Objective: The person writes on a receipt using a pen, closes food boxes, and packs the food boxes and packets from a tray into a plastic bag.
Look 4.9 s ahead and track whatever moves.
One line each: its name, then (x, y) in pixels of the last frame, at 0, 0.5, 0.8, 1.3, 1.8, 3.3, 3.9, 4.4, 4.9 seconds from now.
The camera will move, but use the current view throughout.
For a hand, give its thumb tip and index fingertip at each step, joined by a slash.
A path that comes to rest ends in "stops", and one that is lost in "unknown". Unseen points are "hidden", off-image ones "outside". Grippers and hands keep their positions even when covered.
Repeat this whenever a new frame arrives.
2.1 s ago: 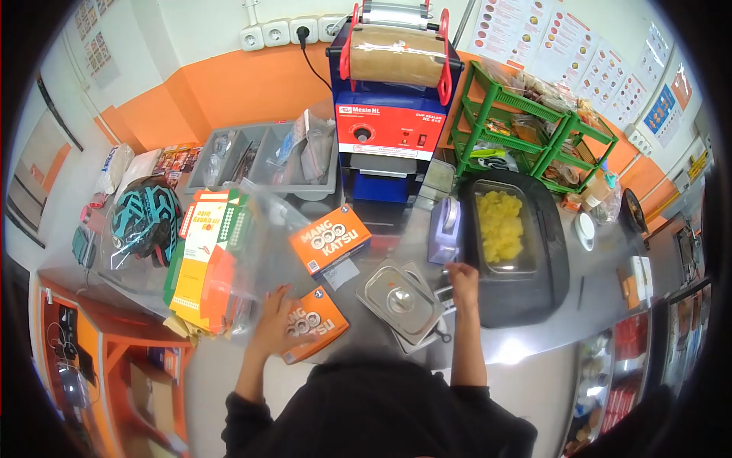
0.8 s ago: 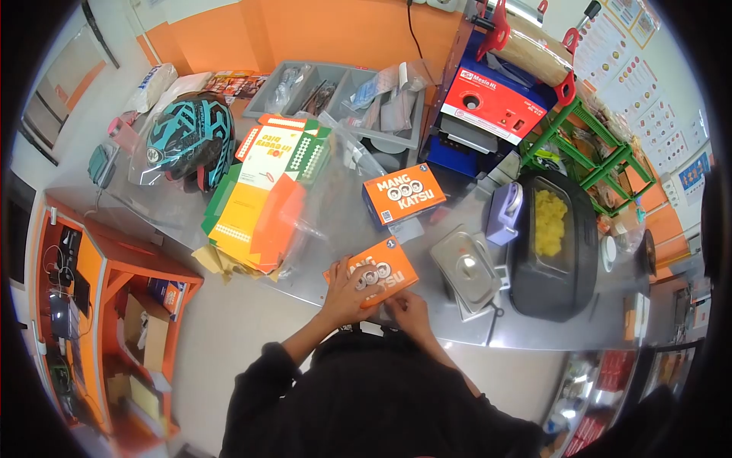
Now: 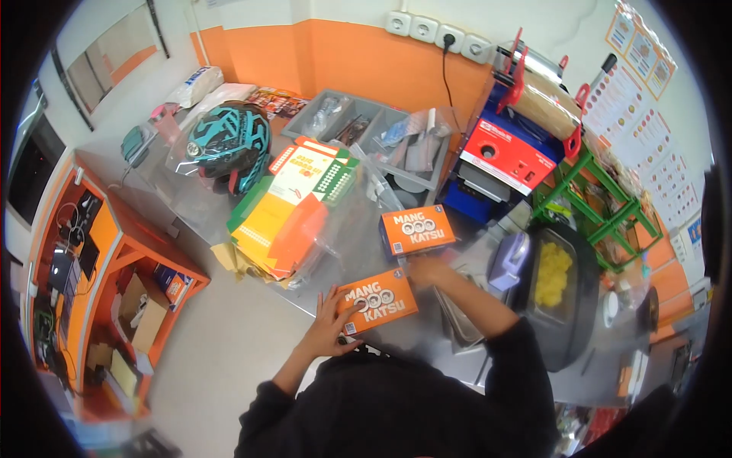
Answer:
orange and blue Mang Katsu food box: (377, 301) (374, 302) (375, 302) (379, 299) (380, 297) (375, 300) (369, 304) (400, 237) (410, 225)
white paper receipt: (413, 260) (412, 255) (378, 302) (381, 307) (383, 308) (378, 309) (376, 309) (410, 245) (426, 237)
left hand: (360, 341)/(364, 309) (348, 335)/(337, 310) (355, 322)/(353, 302) (373, 323)/(373, 308) (380, 319)/(374, 307) (377, 317)/(368, 307) (363, 320)/(353, 303) (299, 339)/(281, 329) (272, 369)/(265, 364)
right hand: (418, 278)/(417, 274) (426, 271)/(415, 262) (397, 334)/(392, 326) (520, 275)/(520, 275) (516, 270)/(513, 274) (398, 288)/(404, 276) (396, 319)/(361, 276) (425, 267)/(396, 211) (386, 239)/(363, 195)

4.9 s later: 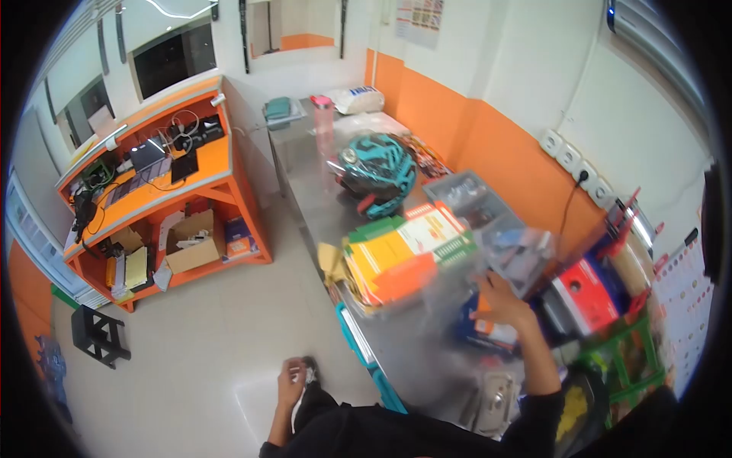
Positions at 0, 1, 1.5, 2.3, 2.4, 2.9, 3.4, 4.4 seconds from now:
orange and blue Mang Katsu food box: (494, 317) (466, 268) hidden hidden hidden hidden hidden hidden
clear plastic bag: hidden (371, 132) (371, 132) (355, 117) (350, 90) (222, 94) (217, 123) (209, 177)
left hand: (305, 367)/(300, 359) (221, 273)/(220, 272) (233, 189)/(232, 190) (244, 179)/(244, 179) (246, 177)/(246, 178) (249, 136)/(259, 141) (173, 133)/(185, 129) (210, 168)/(209, 175)
right hand: (474, 318)/(476, 276) (326, 144)/(329, 142) (363, 133)/(366, 131) (367, 96)/(370, 95) (359, 70)/(362, 69) (228, 69)/(227, 72) (251, 84)/(250, 88) (202, 172)/(208, 175)

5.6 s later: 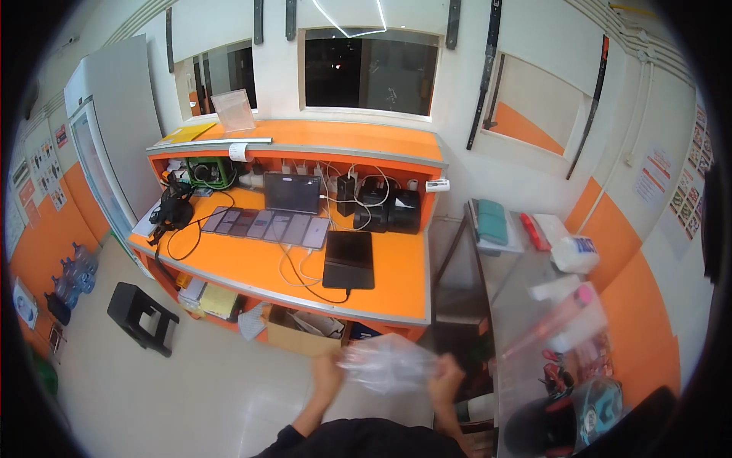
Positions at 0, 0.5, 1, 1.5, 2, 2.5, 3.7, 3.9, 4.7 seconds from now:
clear plastic bag: (389, 364) (401, 349) (424, 357) (424, 361) (413, 362) (433, 385) outside outside hidden
left hand: (343, 357)/(338, 361) (380, 351)/(377, 343) (390, 365)/(391, 357) (407, 372)/(408, 359) (399, 372)/(401, 366) (407, 391)/(414, 384) outside outside unknown
right hand: (431, 362)/(439, 369) (434, 357)/(439, 352) (455, 369)/(462, 355) (431, 383)/(432, 371) (425, 383)/(427, 369) (456, 390)/(467, 385) unknown

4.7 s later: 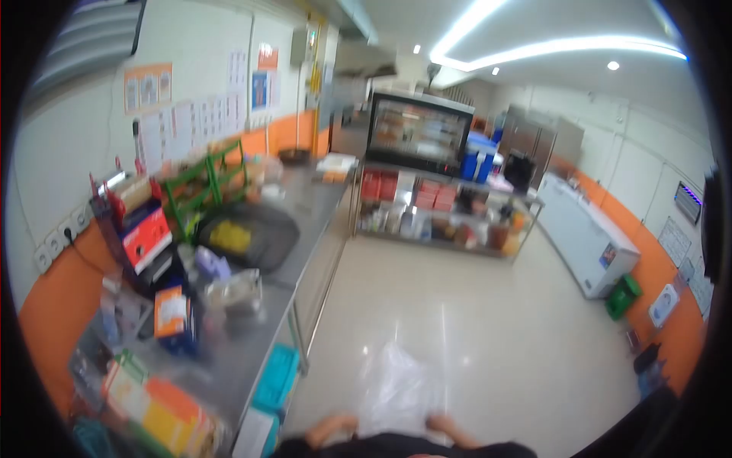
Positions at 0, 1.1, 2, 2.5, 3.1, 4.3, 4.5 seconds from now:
orange and blue Mang Katsu food box: (172, 313) (172, 313) (172, 313) (172, 313) (172, 313) (121, 359) (131, 388)
white paper receipt: (175, 310) (175, 310) (175, 310) (175, 310) (175, 310) (123, 349) (129, 379)
clear plastic bag: (398, 392) (326, 421) (353, 411) (275, 383) (213, 318) (180, 337) (173, 343)
left hand: (364, 415)/(364, 414) (275, 417)/(287, 420) (321, 430)/(328, 433) (204, 401)/(222, 389) (164, 354)/(169, 351) (171, 385)/(168, 373) (168, 386)/(164, 373)
right hand: (417, 415)/(418, 409) (369, 390)/(372, 384) (386, 429)/(391, 420) (346, 334)/(348, 330) (226, 277)/(219, 269) (138, 346)/(102, 346) (145, 368)/(108, 375)

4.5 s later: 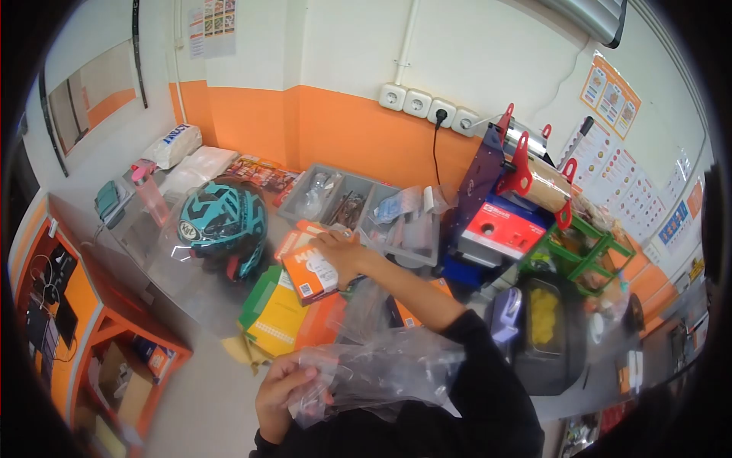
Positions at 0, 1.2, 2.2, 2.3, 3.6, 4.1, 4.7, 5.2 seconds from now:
orange and blue Mang Katsu food box: (419, 306) (430, 277) (365, 393) (366, 393) (363, 368) (405, 349) (411, 342) (396, 383)
clear plastic bag: (377, 372) (404, 374) (347, 383) (348, 382) (349, 395) (385, 382) (396, 385) (415, 370)
left hand: (308, 374)/(328, 362) (349, 362)/(364, 341) (340, 345)/(350, 348) (340, 345)/(350, 348) (317, 366)/(329, 359) (372, 378)/(372, 354) (379, 395)/(377, 381) (379, 342)/(385, 330)
right hand: (347, 290)/(316, 240) (481, 321)/(447, 230) (397, 420)/(372, 370) (398, 419)/(374, 369) (373, 402)/(373, 348) (402, 379)/(431, 332) (401, 354)/(437, 332) (393, 399)/(394, 360)

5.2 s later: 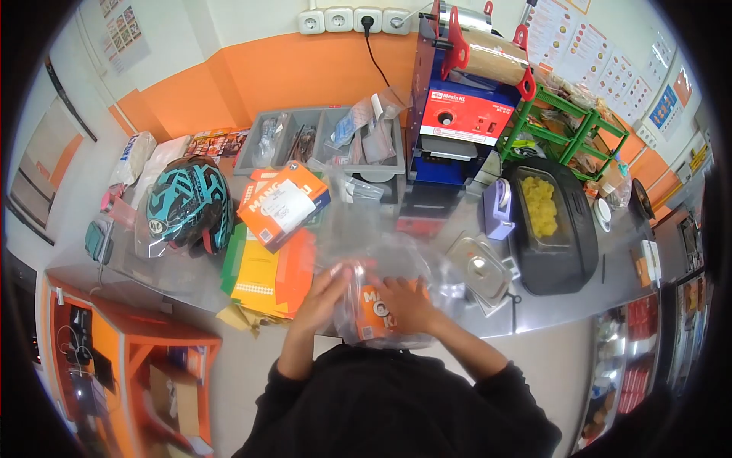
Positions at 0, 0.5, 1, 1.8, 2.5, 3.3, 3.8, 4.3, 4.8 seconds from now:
orange and blue Mang Katsu food box: (284, 205) (284, 205) (284, 205) (284, 205) (273, 211) (282, 255) (340, 282) (383, 291) (377, 286)
orange and blue Mang Katsu food box: (389, 309) (376, 303) (370, 297) (364, 293) (399, 294) (399, 294) hidden hidden hidden
white paper receipt: (288, 205) (288, 205) (288, 205) (288, 205) (279, 208) (306, 209) (340, 246) (365, 273) (384, 292)
clear plastic bag: (395, 292) (367, 297) (392, 297) (346, 298) (338, 326) (359, 325) (362, 319) (354, 300) (377, 278)
left hand: (341, 270)/(350, 254) (270, 281)/(294, 270) (403, 365)/(371, 326) (269, 302)/(264, 312) (370, 328)/(364, 301) (323, 335)/(306, 297) (320, 332)/(298, 285) (337, 329)/(313, 265) (299, 266)/(299, 259)
right hand: (389, 327)/(378, 284) (411, 300)/(394, 264) (480, 282)/(503, 229) (432, 236)/(434, 237) (302, 214)/(257, 191) (360, 266)/(232, 203) (375, 317)/(330, 248) (393, 304)/(375, 266) (470, 225)/(468, 236)

